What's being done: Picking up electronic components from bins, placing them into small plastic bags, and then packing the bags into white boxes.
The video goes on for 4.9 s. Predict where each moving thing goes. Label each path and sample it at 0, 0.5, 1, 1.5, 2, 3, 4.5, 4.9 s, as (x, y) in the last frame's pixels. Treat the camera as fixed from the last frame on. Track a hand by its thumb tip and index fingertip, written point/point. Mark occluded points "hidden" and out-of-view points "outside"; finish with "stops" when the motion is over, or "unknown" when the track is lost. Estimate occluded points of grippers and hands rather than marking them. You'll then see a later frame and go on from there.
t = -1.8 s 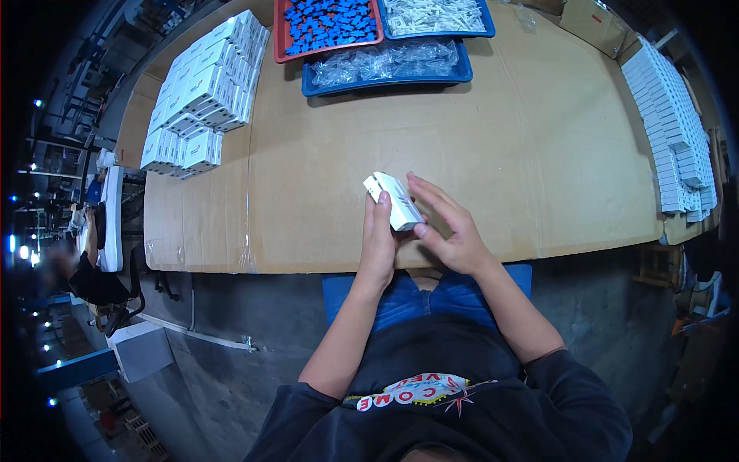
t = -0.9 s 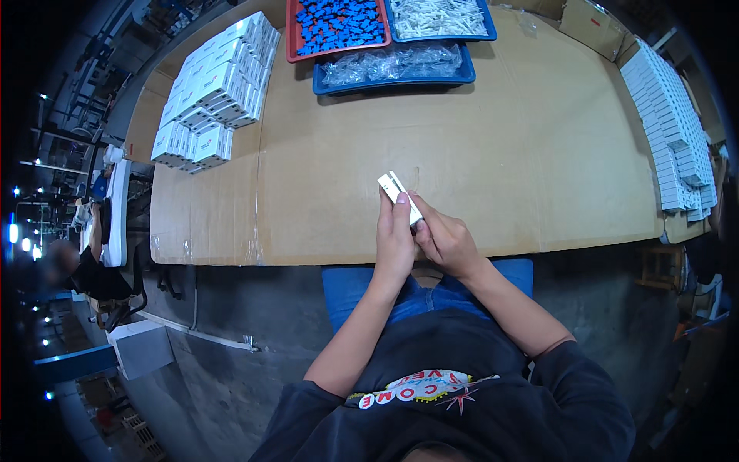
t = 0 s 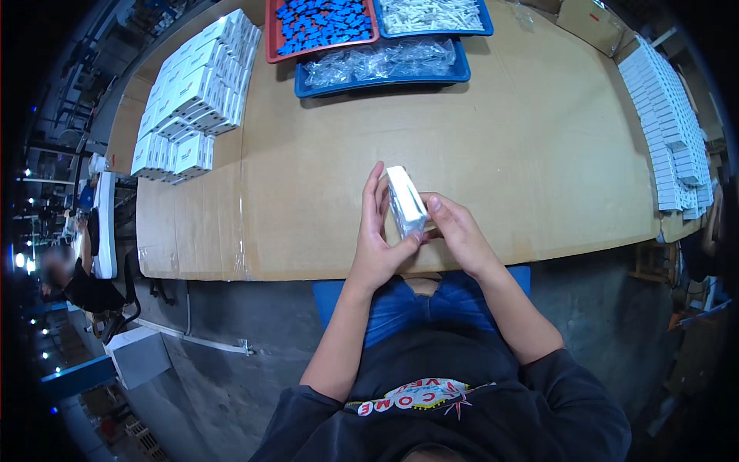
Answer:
white plastic housing base: (401, 202) (391, 196) (391, 200) (387, 204) (402, 211) (386, 210) stops
white square cover plate: (409, 194) (404, 193) (402, 201) (399, 204) (410, 207) (399, 209) (393, 208) (390, 209)
left hand: (414, 231)/(379, 166) (385, 197)/(387, 167) (383, 210)/(388, 171) (377, 213)/(384, 175) (417, 232)/(382, 177) (385, 229)/(377, 185) (387, 210)/(391, 193) (387, 213)/(398, 200)
right hand: (423, 205)/(411, 197) (409, 229)/(413, 190) (412, 231)/(412, 197) (412, 233)/(409, 201) (407, 217)/(402, 197) (417, 216)/(404, 202) (409, 238)/(401, 203) (409, 235)/(403, 207)

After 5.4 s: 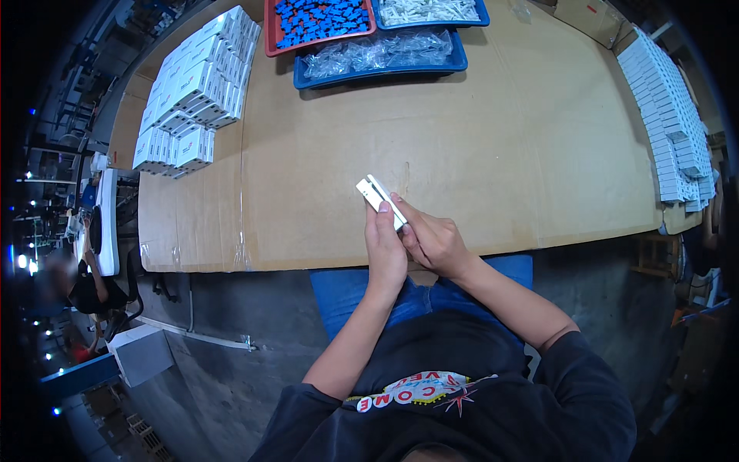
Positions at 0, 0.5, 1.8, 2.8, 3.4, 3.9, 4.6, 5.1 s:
white plastic housing base: (376, 200) (368, 199) (371, 208) (385, 217) (371, 196) (401, 231) (386, 193) (379, 193)
white square cover plate: (387, 198) (380, 196) (385, 205) (395, 214) (389, 202) (416, 235) (435, 163) (442, 214)
left hand: (380, 201)/(400, 204) (376, 203)/(381, 187) (355, 216)/(368, 177) (381, 236)/(376, 185) (367, 213)/(376, 171) (386, 197)/(426, 197) (367, 192)/(370, 168) (397, 261)/(388, 220)
right hand: (406, 225)/(399, 197) (406, 218)/(396, 193) (394, 234)/(393, 205) (395, 220)/(389, 194) (402, 237)/(400, 182) (407, 263)/(400, 199) (432, 189)/(444, 162) (445, 244)/(449, 226)

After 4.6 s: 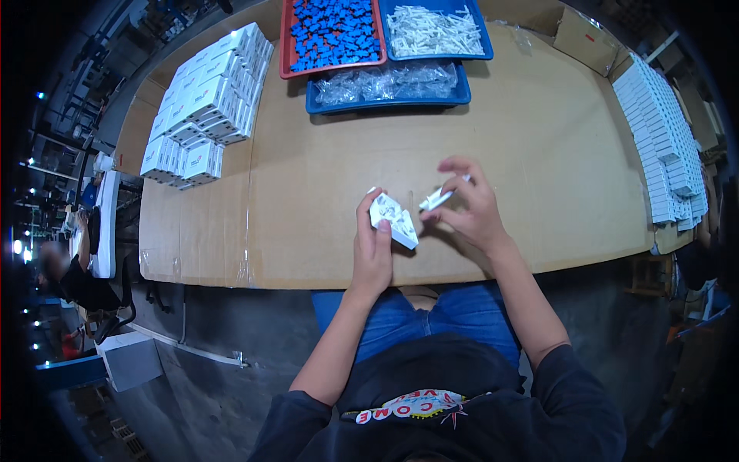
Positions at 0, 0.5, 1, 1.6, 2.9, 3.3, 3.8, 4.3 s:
white plastic housing base: (394, 219) (387, 221) (379, 185) stops
white square cover plate: (442, 194) (445, 242) (429, 182) stops
left hand: (375, 218)/(377, 195) (399, 284)/(392, 245) (404, 236)/(389, 205) (402, 238)/(386, 205) (365, 197)/(360, 192) (402, 209)/(397, 208) (397, 204)/(402, 207) (393, 206)/(395, 200)
right hand: (435, 218)/(448, 192) (446, 269)/(449, 252) (423, 166)/(425, 163) (382, 82)/(385, 81) (417, 201)/(413, 202) (409, 212)/(410, 207) (421, 201)/(420, 194) (417, 215)/(413, 213)

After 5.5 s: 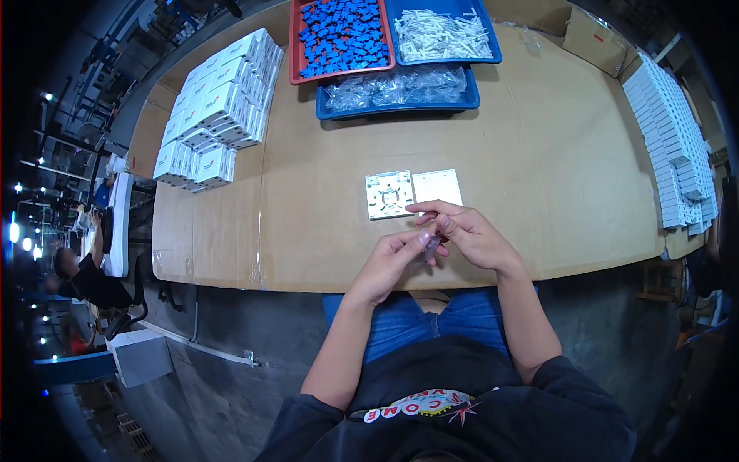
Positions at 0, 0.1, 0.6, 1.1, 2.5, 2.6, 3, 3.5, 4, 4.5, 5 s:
small clear plastic bag: (428, 246) (422, 247) (425, 253) (426, 253) (433, 255) (430, 253) (419, 227) (427, 228) (428, 238) (427, 251) (426, 247)
small metal screw: hidden hidden hidden hidden hidden (472, 9) (470, 96) (455, 188) (430, 223) (427, 244) (424, 261)
left hand: (428, 235)/(439, 240) (421, 231)/(438, 243) (418, 231)/(441, 240) (417, 232)/(442, 243) (424, 229)/(456, 239) (419, 228)/(452, 236) (401, 210)/(435, 207) (414, 207)/(442, 209) (417, 217)/(444, 218) (415, 222)/(440, 221) (410, 227)/(443, 230)
right hand: (437, 218)/(412, 217) (435, 221)/(411, 220) (435, 223)/(412, 237) (436, 213)/(426, 228) (464, 18)/(464, 18) (465, 7)/(465, 7) (473, 101)/(467, 95) (449, 196)/(446, 189) (438, 219)/(430, 228) (427, 233)/(422, 240) (462, 62)/(459, 58)

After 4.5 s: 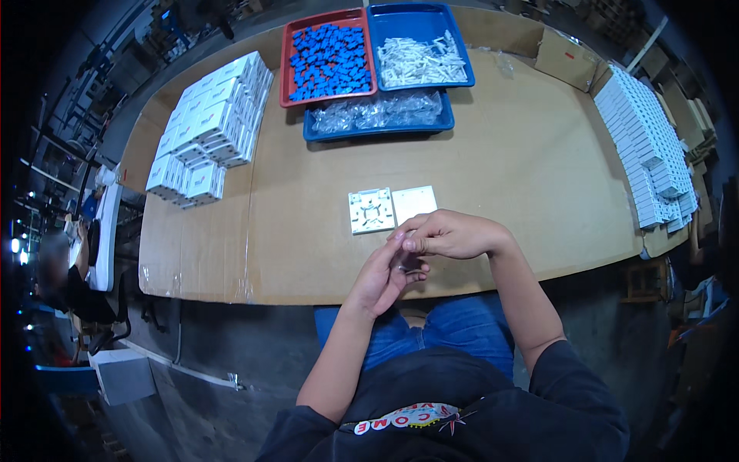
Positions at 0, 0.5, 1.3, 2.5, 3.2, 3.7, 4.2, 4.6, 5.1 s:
small metal screw: (407, 253) (405, 271) (410, 271) (394, 269) (393, 268) (395, 267) (397, 269) hidden hidden
white plastic wall anchor: hidden hidden (456, 74) (419, 219) (404, 239) (403, 242) (407, 252) (404, 260) (402, 267)
left hand: (395, 233)/(419, 232) (391, 239)/(422, 242) (394, 240)/(427, 242) (378, 237)/(411, 237) (382, 237)/(411, 238) stops
right hand: (406, 242)/(403, 250) (438, 86)/(436, 82) (452, 62)/(447, 65) (429, 216)/(425, 212) (419, 236)/(415, 231) (417, 234)/(410, 230) (416, 242)/(408, 244) (400, 228)/(396, 239) (393, 229)/(385, 246)

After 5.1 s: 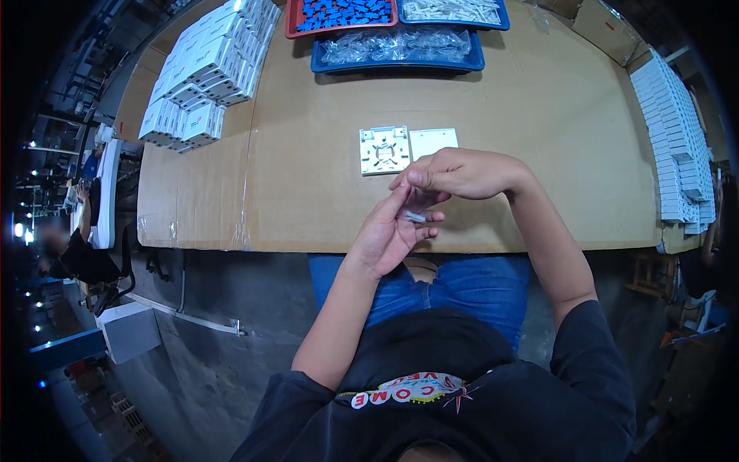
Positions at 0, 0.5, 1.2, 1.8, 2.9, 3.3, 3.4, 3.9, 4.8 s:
small metal screw: hidden hidden hidden hidden (464, 56) (463, 115) (456, 144) (423, 191) hidden
left hand: (399, 180)/(428, 179) (393, 178)/(425, 174) (391, 185)/(429, 188) (413, 191)/(447, 198) (402, 194)/(436, 194) (390, 191)/(426, 188) (390, 188)/(425, 185) (399, 185)/(432, 188) (393, 184)/(426, 186)
right hand: (409, 173)/(397, 192) (402, 166)/(408, 201) (466, 11)/(466, 10) outside (473, 59)/(464, 51) (473, 118)/(465, 111) (462, 144)/(457, 139) (430, 186)/(427, 184) (407, 186)/(406, 202)

